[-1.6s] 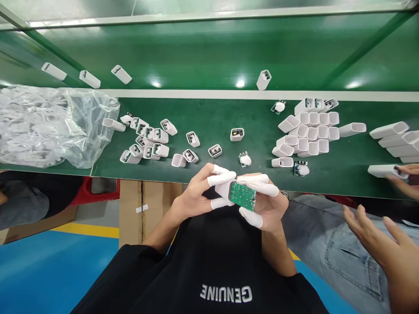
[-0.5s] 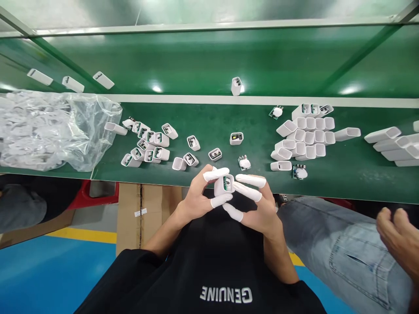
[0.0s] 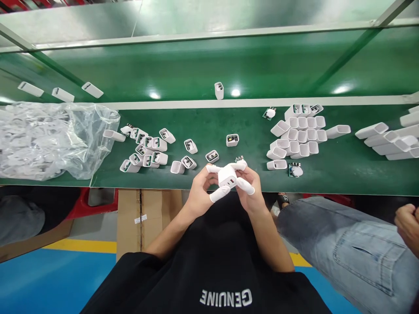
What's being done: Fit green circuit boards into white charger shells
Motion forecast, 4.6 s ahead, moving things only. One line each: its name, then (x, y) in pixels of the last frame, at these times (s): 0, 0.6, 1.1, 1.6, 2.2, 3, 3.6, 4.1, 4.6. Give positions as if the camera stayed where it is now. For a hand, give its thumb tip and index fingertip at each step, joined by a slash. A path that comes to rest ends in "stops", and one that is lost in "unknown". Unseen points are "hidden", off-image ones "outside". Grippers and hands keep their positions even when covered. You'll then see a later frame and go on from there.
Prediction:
white charger shell: (227, 177) (227, 179) (232, 175) (234, 170) (228, 138) (211, 75) (194, 85) stops
left hand: (231, 189)/(225, 174) (233, 186)/(223, 179) (241, 190)/(227, 172) (238, 176)/(230, 168) (229, 141)/(218, 139) (218, 89)/(216, 80) (191, 85)/(204, 101) unknown
right hand: (234, 178)/(229, 168) (231, 174)/(227, 173) (236, 176)/(232, 168) (237, 165)/(233, 166) (255, 169)/(250, 165) (245, 173)/(242, 166) unknown

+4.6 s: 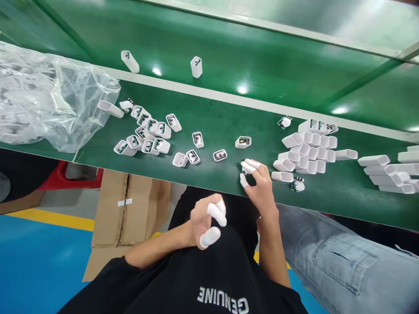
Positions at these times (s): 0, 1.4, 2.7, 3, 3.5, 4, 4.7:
white charger shell: (282, 176) (288, 178) (234, 191) (234, 193) (233, 193) (234, 189) (223, 202)
green circuit board: (247, 172) hidden (255, 202) (251, 202) (246, 201) (238, 190) hidden
left hand: (221, 235)/(222, 223) (275, 178)/(280, 184) (233, 199)/(246, 181) (234, 200)/(249, 185) (233, 199)/(248, 184) (232, 198)/(239, 179) (223, 229)/(226, 189)
right hand: (243, 174)/(240, 162) (249, 188)/(247, 180) (250, 215)/(270, 199) (245, 215)/(267, 199) (240, 211)/(259, 198) (233, 208)/(255, 186) (223, 214)/(231, 192)

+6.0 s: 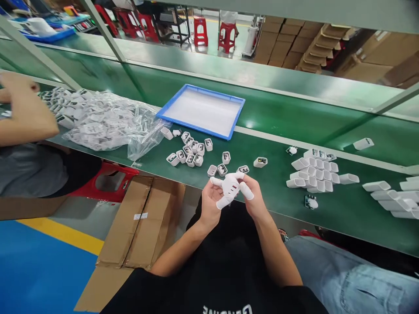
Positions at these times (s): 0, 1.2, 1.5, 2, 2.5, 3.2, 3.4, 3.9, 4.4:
white charger shell: (231, 185) (242, 152) (222, 121) (225, 126) stops
white charger shell: (296, 183) (296, 183) (296, 183) (296, 183) (296, 183) (299, 185) (288, 187) (273, 187) (272, 186)
white charger shell with board inside: (363, 144) (363, 144) (363, 144) (363, 144) (363, 144) (363, 144) (363, 144) (363, 144) (296, 113)
left hand: (235, 195)/(224, 185) (247, 153)/(237, 147) (226, 126)/(224, 123) (250, 152)/(249, 144) (297, 186)/(296, 176) (296, 189)/(295, 186) (291, 194)/(290, 188) (286, 192)/(274, 188) (275, 195)/(276, 182)
right hand: (239, 183)/(229, 181) (270, 187)/(270, 178) (268, 181)/(268, 177) (281, 183)/(283, 182) (308, 197)/(313, 200) (301, 202)/(310, 199) (304, 205)/(307, 198) (301, 128)/(306, 118) (287, 129)/(288, 122)

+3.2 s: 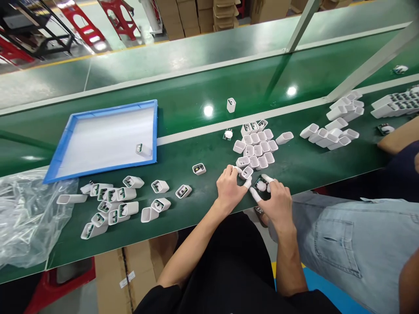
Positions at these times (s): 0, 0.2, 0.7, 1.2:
white charger shell: (245, 174) (234, 185) (220, 194) (221, 190)
white charger shell with board inside: (231, 105) (231, 105) (231, 105) (188, 109)
left hand: (245, 177)/(242, 177) (240, 189)/(235, 186) (232, 194)/(222, 194) (228, 197)/(222, 184)
right hand: (255, 187)/(262, 178) (258, 189)/(259, 180) (222, 110)/(221, 97) (215, 114)/(213, 106)

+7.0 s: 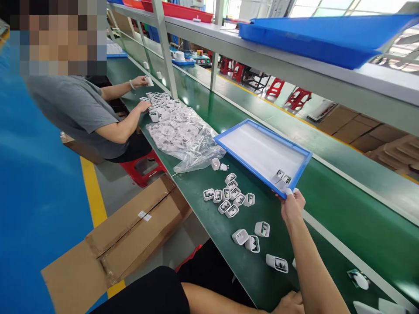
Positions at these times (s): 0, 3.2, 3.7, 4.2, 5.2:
white charger shell: (283, 182) (350, 164) (343, 161) stops
white charger shell with board inside: (277, 177) (343, 162) (338, 159) stops
blue tray with white liner: (263, 154) (323, 144) (320, 141) (324, 145) (324, 145)
left hand: outside (212, 192)/(218, 188) unknown
right hand: (282, 186)/(287, 189) (355, 165)/(353, 167) (340, 161)/(345, 169) (353, 168)/(357, 172) (388, 300)/(391, 291)

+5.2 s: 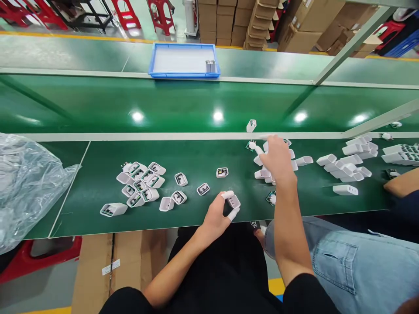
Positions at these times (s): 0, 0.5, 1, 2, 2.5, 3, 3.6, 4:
white charger shell: (233, 201) (236, 203) (236, 204) (234, 215) (219, 216) (198, 217) (196, 214) (190, 219)
green circuit board: (251, 146) (251, 146) (251, 146) (231, 149) hidden hidden (219, 219) (221, 217)
left hand: (235, 208)/(234, 194) (236, 208)/(237, 196) (236, 208)/(237, 197) (241, 229)/(235, 212) unknown
right hand: (257, 147)/(257, 141) (240, 130)/(240, 119) (249, 140)/(254, 137) (229, 152)/(227, 148) unknown

